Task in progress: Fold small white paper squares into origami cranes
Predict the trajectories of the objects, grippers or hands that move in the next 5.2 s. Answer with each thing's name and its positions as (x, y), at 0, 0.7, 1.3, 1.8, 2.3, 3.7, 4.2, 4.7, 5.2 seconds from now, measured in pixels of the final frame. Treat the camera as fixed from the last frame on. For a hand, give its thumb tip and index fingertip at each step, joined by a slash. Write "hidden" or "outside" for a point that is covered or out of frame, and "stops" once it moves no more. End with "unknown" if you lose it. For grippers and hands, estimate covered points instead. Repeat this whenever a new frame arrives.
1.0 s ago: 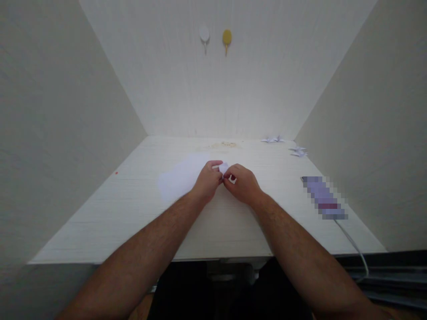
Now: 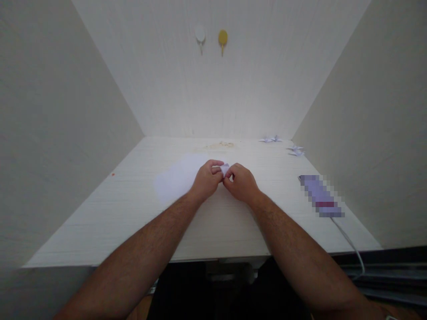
left hand: (224, 175)/(223, 165) (226, 173)/(223, 166) (225, 174)/(225, 166) (227, 174)/(227, 168) (225, 177)/(227, 170) (226, 174)/(230, 165) (225, 173)/(230, 166) (227, 173)/(235, 164) (225, 172)/(229, 164)
right hand: (227, 177)/(228, 179) (226, 174)/(228, 176) (225, 175)/(228, 176) (229, 175)/(230, 178) (233, 173)/(229, 172) (231, 169)/(230, 172) (230, 171)/(226, 169) (236, 168)/(232, 169) (234, 169)/(228, 167)

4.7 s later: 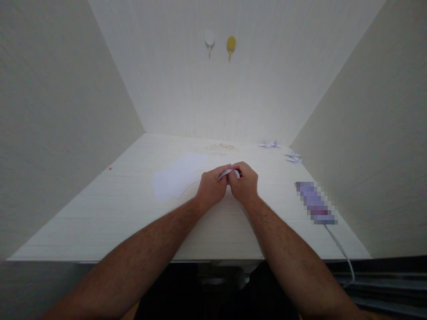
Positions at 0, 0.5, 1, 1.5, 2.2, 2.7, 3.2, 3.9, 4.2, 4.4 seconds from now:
white folded origami paper: (228, 172) (224, 174) (225, 174) (221, 181) (222, 181) (222, 176) (224, 174) stops
left hand: (226, 175)/(233, 166) (224, 174)/(228, 166) (222, 177)/(227, 170) (220, 185)/(228, 179) (219, 181)/(226, 175) (228, 179)/(226, 171) (225, 174)/(223, 169) (226, 173)/(225, 162) (227, 173)/(226, 168) (228, 174)/(227, 169)
right hand: (234, 171)/(230, 171) (233, 171)/(226, 169) (229, 186)/(220, 182) (225, 188)/(220, 192) (226, 183)/(227, 183) (227, 179)/(230, 177) (228, 175)/(232, 170) (228, 168)/(228, 166) (230, 169)/(228, 167) (232, 171)/(229, 166)

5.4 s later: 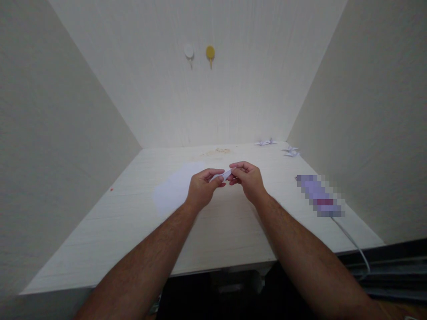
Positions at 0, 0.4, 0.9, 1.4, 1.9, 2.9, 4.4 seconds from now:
left hand: (225, 177)/(224, 173) (224, 177)/(218, 165) (223, 175)/(220, 168) (226, 177)/(222, 172) (228, 179)/(223, 175) (229, 178)/(226, 177) (230, 179)/(226, 184)
right hand: (231, 170)/(231, 167) (226, 172)/(228, 170) (229, 171)/(229, 168) (230, 172)/(229, 172) (232, 174)/(232, 172) (230, 168)/(230, 171) (222, 177)/(225, 176)

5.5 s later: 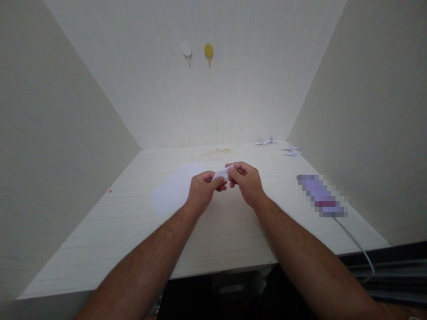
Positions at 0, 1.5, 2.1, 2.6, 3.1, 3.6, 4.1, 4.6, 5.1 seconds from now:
white folded origami paper: (223, 174) (219, 177) (221, 177) (218, 177) (219, 181) (220, 184) stops
left hand: (225, 177)/(223, 182) (224, 181)/(223, 184) (222, 175)/(219, 179) (226, 179)/(223, 176) (225, 182)/(225, 183) (226, 186)/(224, 189) (226, 184)/(225, 187) (223, 183)/(222, 187) (221, 180)/(220, 184)
right hand: (227, 170)/(226, 168) (226, 173)/(227, 176) (227, 174)/(226, 177) (226, 176)/(223, 175) (227, 181)/(227, 180) (226, 184)/(227, 184) (226, 181)/(226, 184) (223, 183)/(221, 186) (226, 183)/(217, 183)

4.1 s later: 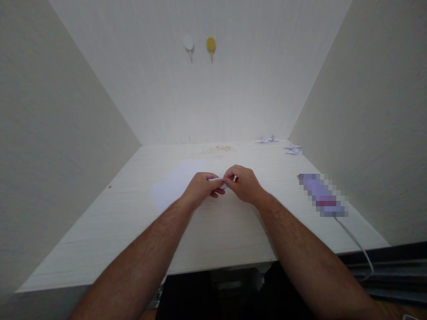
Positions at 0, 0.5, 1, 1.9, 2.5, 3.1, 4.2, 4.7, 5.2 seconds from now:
white folded origami paper: (220, 181) (220, 184) (219, 182) (221, 180) (218, 178) (222, 181) (220, 174) (219, 173) (220, 177)
right hand: (226, 179)/(226, 181) (223, 180)/(221, 183) (226, 181)/(217, 181) (223, 176)/(226, 180) (223, 177)/(225, 180) (225, 177)/(226, 180) (227, 174)/(224, 171) (226, 175)/(225, 176) (226, 177)/(226, 179)

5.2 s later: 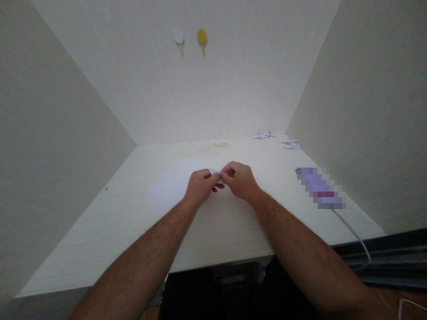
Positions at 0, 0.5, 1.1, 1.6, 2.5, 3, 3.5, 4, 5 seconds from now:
left hand: (221, 176)/(223, 179) (220, 170)/(218, 177) (218, 168)/(218, 175) (218, 168)/(214, 176) (218, 170)/(212, 177) (217, 170)/(212, 177) (220, 172)/(215, 176) (219, 174)/(218, 178) (221, 175)/(219, 182)

